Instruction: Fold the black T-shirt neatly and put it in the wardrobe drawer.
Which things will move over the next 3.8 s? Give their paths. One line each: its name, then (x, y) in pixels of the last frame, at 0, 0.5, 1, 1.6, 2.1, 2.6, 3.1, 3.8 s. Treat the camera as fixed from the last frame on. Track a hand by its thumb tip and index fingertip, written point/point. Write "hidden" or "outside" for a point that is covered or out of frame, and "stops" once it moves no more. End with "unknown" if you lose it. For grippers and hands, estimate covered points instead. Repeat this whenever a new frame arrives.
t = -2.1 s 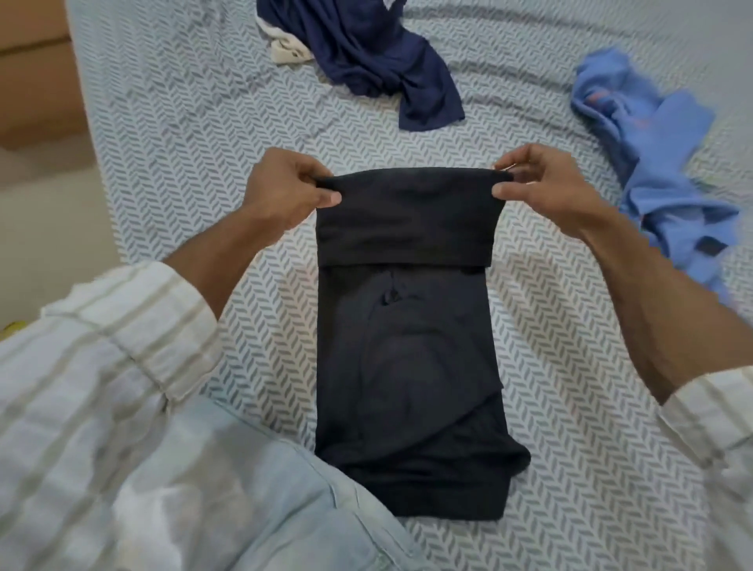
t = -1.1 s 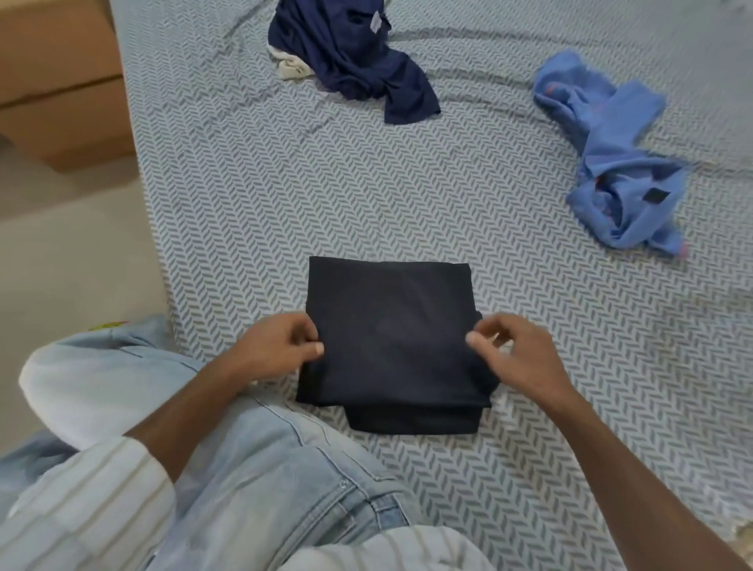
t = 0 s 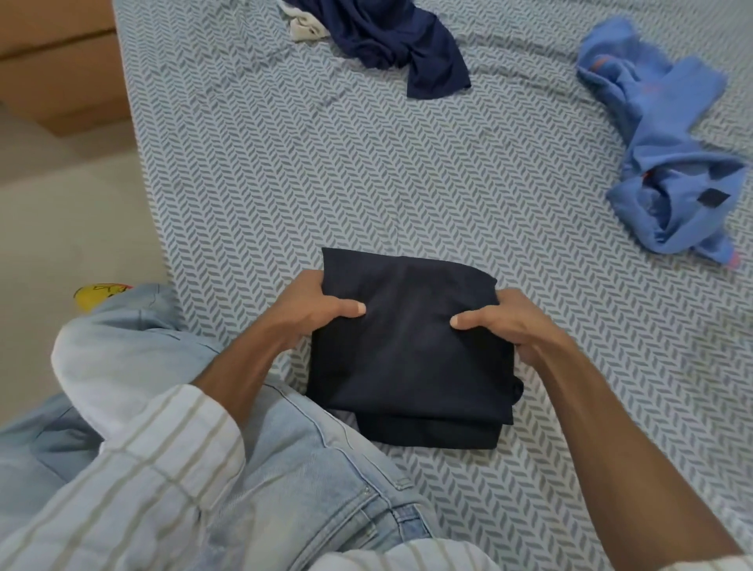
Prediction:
black polo T-shirt: (413, 348) (344, 110) (354, 255) (355, 268) (357, 271) (363, 271) (359, 271) (305, 242)
left hand: (364, 311)/(359, 290) (255, 160)/(254, 101) (284, 318)/(293, 298) (310, 341)/(306, 338) (399, 351)/(416, 340) (355, 255)/(359, 232) (300, 233)/(267, 244) (218, 215)/(224, 189)
right hand: (449, 327)/(460, 309) (428, 147)/(419, 101) (415, 299)/(404, 285) (429, 295)/(424, 298) (426, 200)/(430, 204) (396, 225)/(387, 209) (419, 227)/(451, 230) (357, 175)/(344, 169)

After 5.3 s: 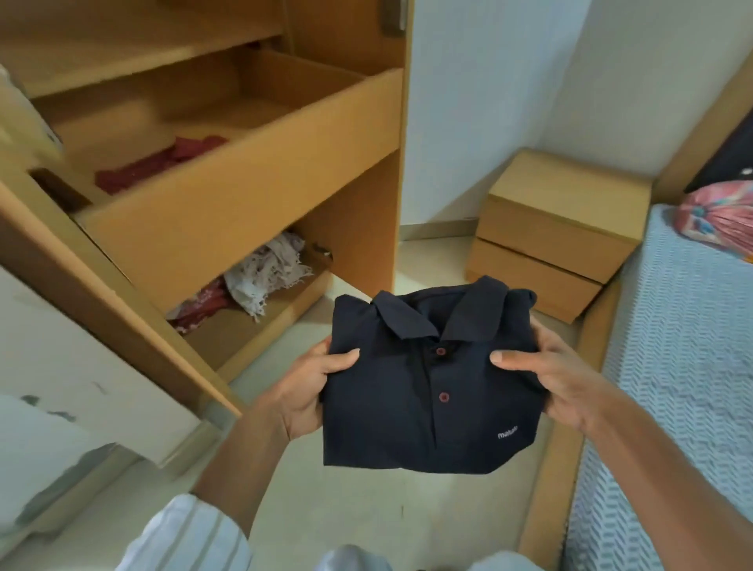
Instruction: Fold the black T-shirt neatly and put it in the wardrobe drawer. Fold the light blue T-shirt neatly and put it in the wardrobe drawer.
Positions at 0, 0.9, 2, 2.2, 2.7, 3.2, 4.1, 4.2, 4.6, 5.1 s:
black polo T-shirt: (433, 383) (326, 106) (189, 175) (199, 187) (194, 188) (206, 178) (206, 178) hidden hidden hidden
left hand: (361, 355)/(372, 334) outside (156, 166)/(78, 152) (133, 180)/(110, 170) (154, 188)/(152, 201) (177, 96)/(169, 113) outside outside outside outside
right hand: (488, 362)/(482, 320) outside (237, 120)/(242, 127) (267, 154)/(267, 156) (275, 146)/(277, 151) (260, 76)/(260, 87) outside outside outside outside

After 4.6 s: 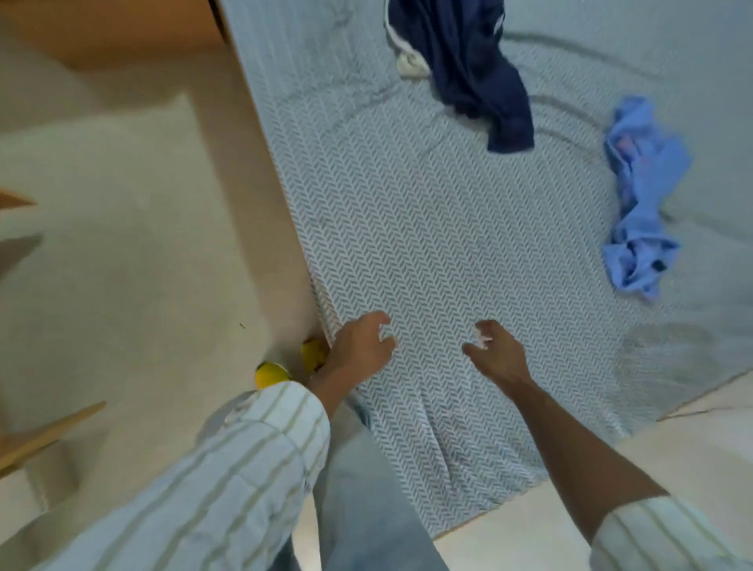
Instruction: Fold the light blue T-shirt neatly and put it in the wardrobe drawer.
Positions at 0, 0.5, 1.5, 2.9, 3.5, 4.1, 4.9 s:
light blue polo T-shirt: (641, 194) (641, 194) (641, 194) (414, 245) (374, 185) (346, 136) (389, 156)
left hand: (395, 338)/(389, 321) (388, 325)/(384, 289) (539, 323)/(538, 306) (471, 291)/(469, 252) (500, 223)/(549, 210) (480, 202)/(472, 222) (351, 266)/(383, 307)
right hand: (462, 351)/(476, 332) (421, 338)/(457, 294) (608, 297)/(635, 274) (476, 229)/(469, 237) (543, 240)/(608, 147) outside/(667, 51) (693, 202)/(692, 168)

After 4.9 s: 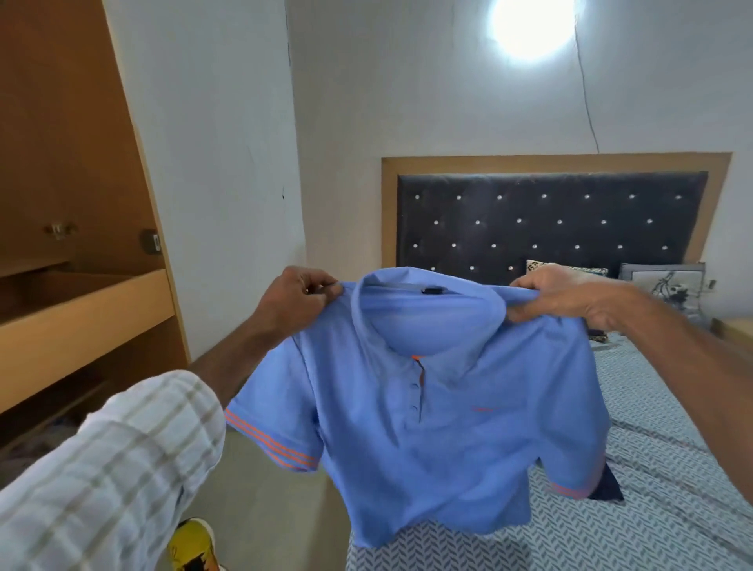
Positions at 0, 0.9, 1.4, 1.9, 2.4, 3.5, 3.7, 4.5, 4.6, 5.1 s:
light blue polo T-shirt: (424, 406) (430, 441) (437, 451) (438, 423) (440, 444) (447, 459) (448, 394) (489, 478) (489, 507) outside
left hand: (335, 287)/(339, 302) (355, 316)/(341, 327) (357, 337)/(350, 342) (376, 326)/(349, 330) (345, 333)/(338, 333) (383, 367)/(396, 361) (395, 299)/(399, 291) (400, 508)/(402, 519) outside outside
right hand: (500, 321)/(507, 319) (535, 328)/(545, 334) (540, 334)/(536, 326) (565, 288)/(551, 295) (560, 363)/(555, 343) (543, 377)/(532, 372) (535, 317)/(526, 305) (622, 522)/(599, 508) outside/(604, 570) outside

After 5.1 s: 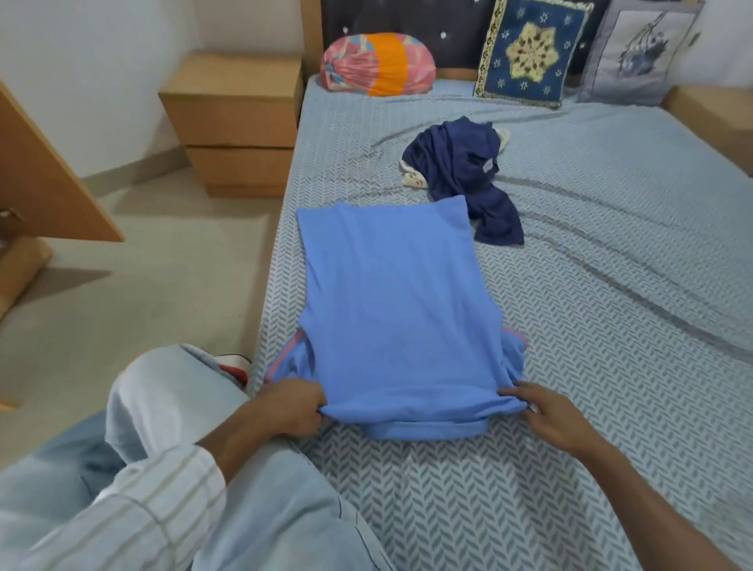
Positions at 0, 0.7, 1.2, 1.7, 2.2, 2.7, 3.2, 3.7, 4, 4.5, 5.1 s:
light blue polo T-shirt: (400, 316) (394, 320) (394, 334) (402, 321) (400, 319) (402, 323) (413, 323) (392, 326) (394, 325) (383, 328) (388, 327)
left hand: (313, 411)/(311, 417) (386, 458)/(383, 446) (454, 454)/(439, 444) (486, 451)/(482, 443) (505, 444)/(501, 424) (496, 441)/(498, 422) (315, 337)/(316, 322) (261, 360)/(255, 374) (265, 384)/(253, 377) (296, 338)/(300, 323) (310, 331)/(297, 338)
right hand: (522, 417)/(500, 395) (476, 456)/(476, 451) (523, 368)/(526, 365) (574, 366)/(585, 364) (565, 356)/(581, 339) (542, 322)/(554, 331) (376, 346)/(374, 346) (291, 443)/(288, 438) (297, 432)/(296, 437) (325, 260)/(315, 258) (310, 216)/(309, 215)

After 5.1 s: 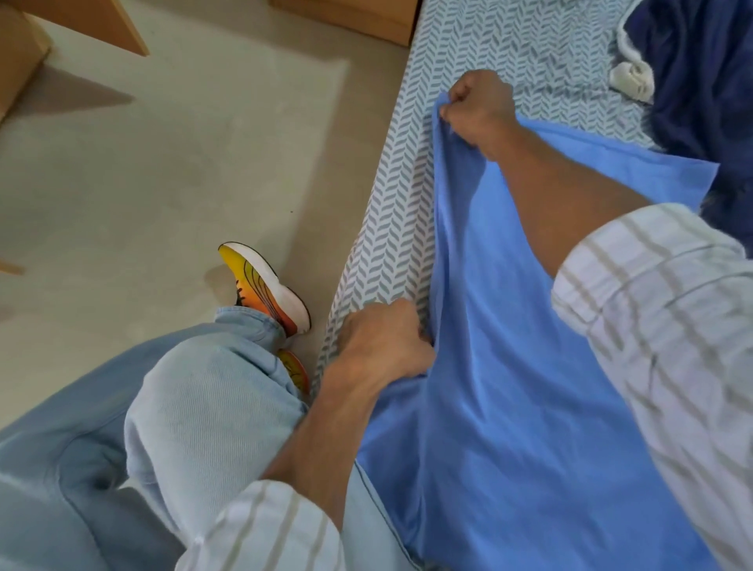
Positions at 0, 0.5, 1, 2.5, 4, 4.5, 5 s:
light blue polo T-shirt: (553, 377) (544, 361) (531, 349) (559, 323) (565, 369) (584, 410) (611, 426)
left hand: (422, 335)/(403, 345) (404, 315)/(391, 331) (401, 298)/(387, 296) (711, 196)/(712, 164) (453, 336)/(424, 280) (397, 400)/(372, 386) (444, 419)/(443, 411)
right hand: (454, 115)/(457, 115) (435, 87)/(457, 101) (421, 83)/(434, 79) (715, 301)/(711, 298) (624, 357)/(651, 317) (441, 494)/(451, 486) (500, 403)/(477, 413)

